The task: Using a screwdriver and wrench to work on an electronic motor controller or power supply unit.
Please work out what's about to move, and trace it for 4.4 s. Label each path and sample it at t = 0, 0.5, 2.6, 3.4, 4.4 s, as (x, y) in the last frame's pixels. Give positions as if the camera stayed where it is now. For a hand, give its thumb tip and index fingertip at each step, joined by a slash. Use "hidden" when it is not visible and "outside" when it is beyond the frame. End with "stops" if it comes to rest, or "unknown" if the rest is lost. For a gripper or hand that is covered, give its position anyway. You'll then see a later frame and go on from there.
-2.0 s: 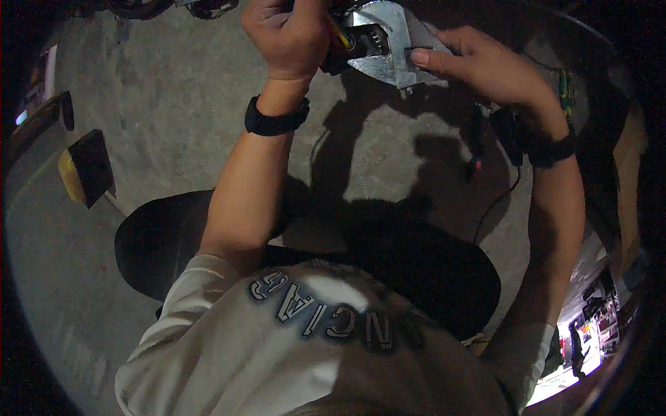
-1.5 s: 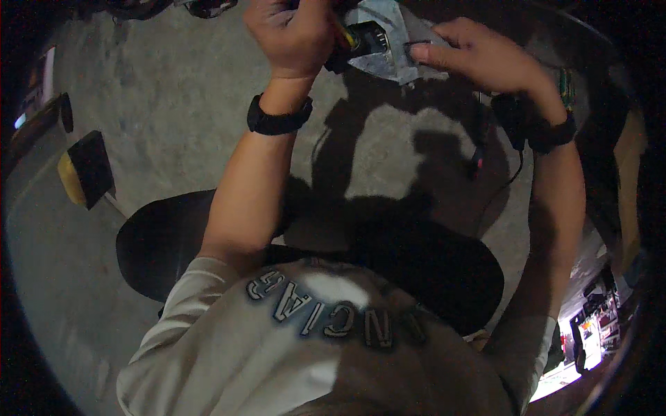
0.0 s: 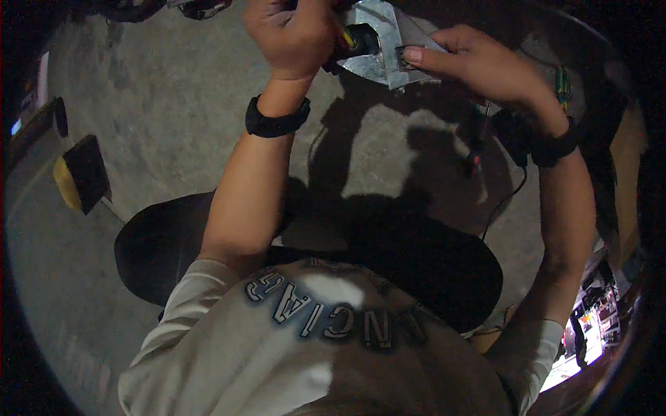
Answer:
large silver adjustable wrench: (413, 37) (408, 51) (440, 65) (430, 48) (426, 82)
black motor controller with colored wires: (350, 44) (351, 46) (356, 58) (357, 54) (363, 60)
right hand: (402, 55)/(429, 73) (396, 70)/(425, 87) (434, 79)/(450, 88) (422, 65)/(444, 73) (417, 95)/(423, 112)

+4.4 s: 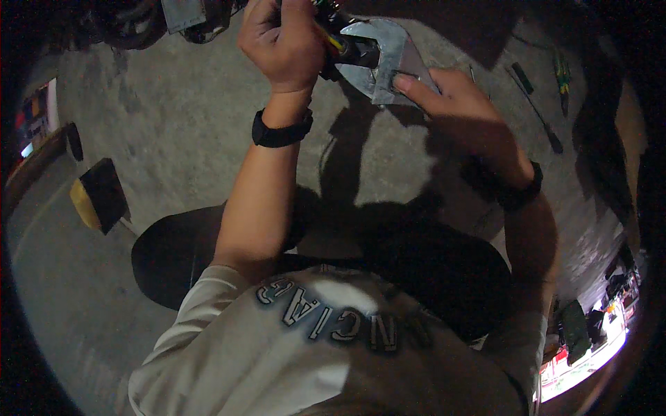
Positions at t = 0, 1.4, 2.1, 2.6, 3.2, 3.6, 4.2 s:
large silver adjustable wrench: (408, 68) (417, 67) (460, 93) (458, 106) (462, 111) (460, 111) (465, 115)
black motor controller with colored wires: (341, 54) (347, 39) (324, 15) (327, 20) (353, 15) stops
left hand: outside outside outside outside (344, 5)/outside (351, 2)/outside (351, 3)/outside
right hand: (398, 80)/(412, 100) (407, 83)/(417, 96) (446, 98)/(452, 113) (448, 116)/(456, 116) (453, 119)/(467, 115) (452, 123)/(468, 118) (457, 125)/(471, 118)

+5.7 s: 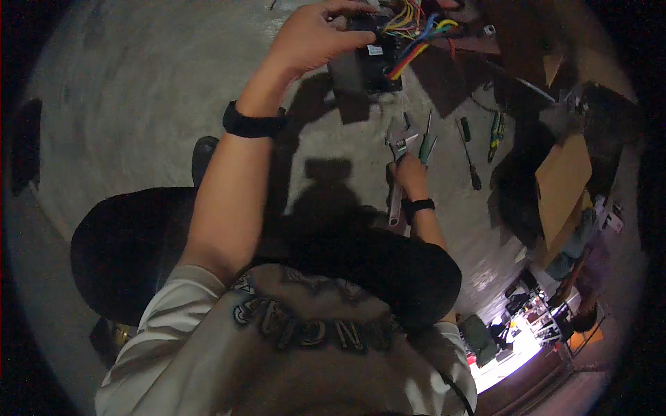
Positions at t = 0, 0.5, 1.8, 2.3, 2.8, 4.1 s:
left hand: (368, 41)/(364, 14) (356, 35)/(363, 11) (329, 10)/(341, 2) (344, 31)/(343, 8) (329, 31)/(324, 10) (325, 31)/(327, 13)

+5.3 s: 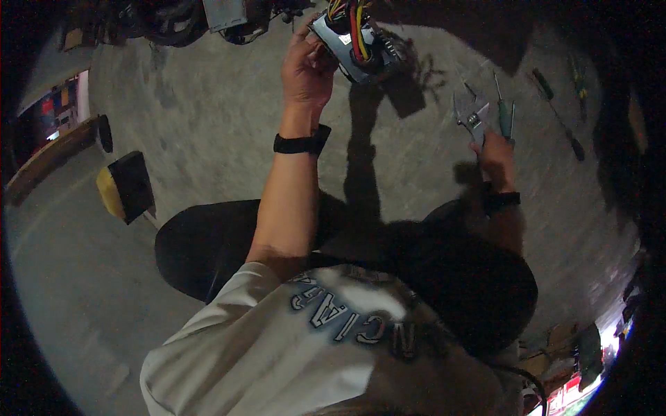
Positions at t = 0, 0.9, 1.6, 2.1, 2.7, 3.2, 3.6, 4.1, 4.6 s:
large silver adjustable wrench: (477, 131) (475, 129) (480, 146) stops
black motor controller with colored wires: (356, 47) (359, 40) (356, 39) (360, 38) stops
green-handled screwdriver: (504, 110) (504, 110) (504, 110) (501, 109) (532, 108) (383, 112) (358, 84) stops
left hand: (311, 35)/(317, 17) (330, 53)/(313, 20) (298, 31)/(308, 23) (270, 36)/(273, 18) (297, 15)/(305, 15) (335, 9)/(336, 8) outside/(331, 1) (321, 5)/(331, 2) (327, 6)/outside
right hand: (473, 145)/(486, 135) (474, 144)/(485, 135) (505, 138)/(510, 138) (499, 122)/(508, 118) (539, 121)/(543, 107) (450, 164)/(416, 112) (405, 131)/(391, 82) (394, 110)/(386, 73) (395, 109)/(396, 73)

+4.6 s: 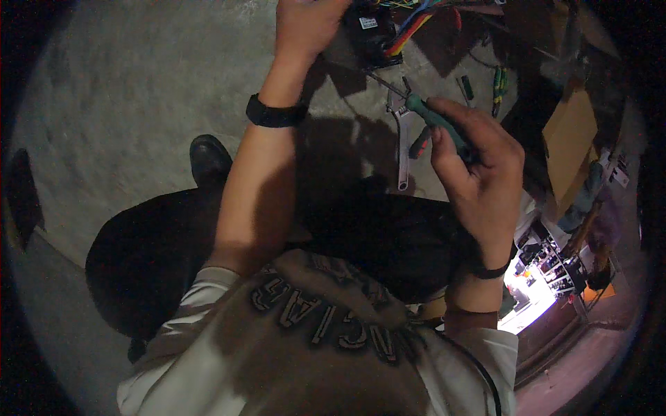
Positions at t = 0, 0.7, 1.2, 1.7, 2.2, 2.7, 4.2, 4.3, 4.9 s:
black motor controller with colored wires: (369, 33) (374, 34) (371, 32) (373, 32) (373, 34) (367, 38) (379, 41) (377, 40) (380, 47)
green-handled screwdriver: (423, 108) (404, 104) (389, 101) (387, 90) (391, 90) (381, 95) (396, 88) (395, 87) (398, 93)
left hand: outside outside outside outside outside outside (350, 2)/outside outside (359, 7)/(356, 2)
right hand: (438, 136)/(439, 106) (436, 154)/(429, 112) (434, 160)/(412, 112) (443, 151)/(416, 108) (448, 139)/(421, 92) (425, 151)/(417, 115) (419, 129)/(420, 106) (421, 144)/(415, 120) (409, 128)/(420, 121)

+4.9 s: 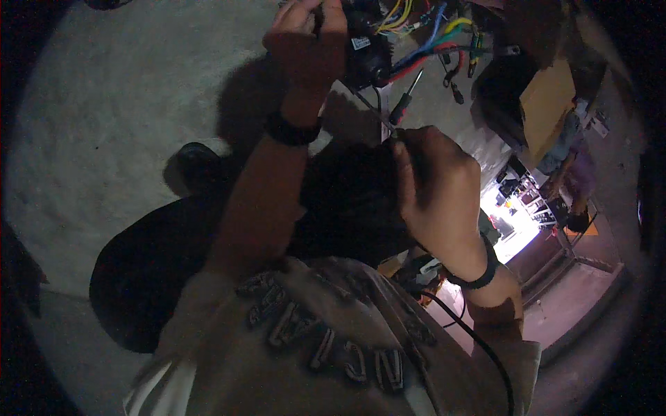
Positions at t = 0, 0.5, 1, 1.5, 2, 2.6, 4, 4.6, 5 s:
black motor controller with colored wires: (364, 50) (354, 34) (352, 34) (356, 29) stops
green-handled screwdriver: (396, 133) (405, 124) (454, 116) (417, 27) (404, 15) (435, 7) outside outside hidden
left hand: (340, 6)/outside outside (332, 17)/outside (336, 15)/outside (341, 19)/outside (339, 21)/outside (340, 23)/outside (334, 25)/outside (340, 23)/outside
right hand: (402, 151)/(412, 143) (408, 142)/(415, 122) (463, 138)/(476, 117) (435, 45)/(439, 25) (426, 33)/(428, 9) (453, 25)/outside (455, 21)/outside outside outside

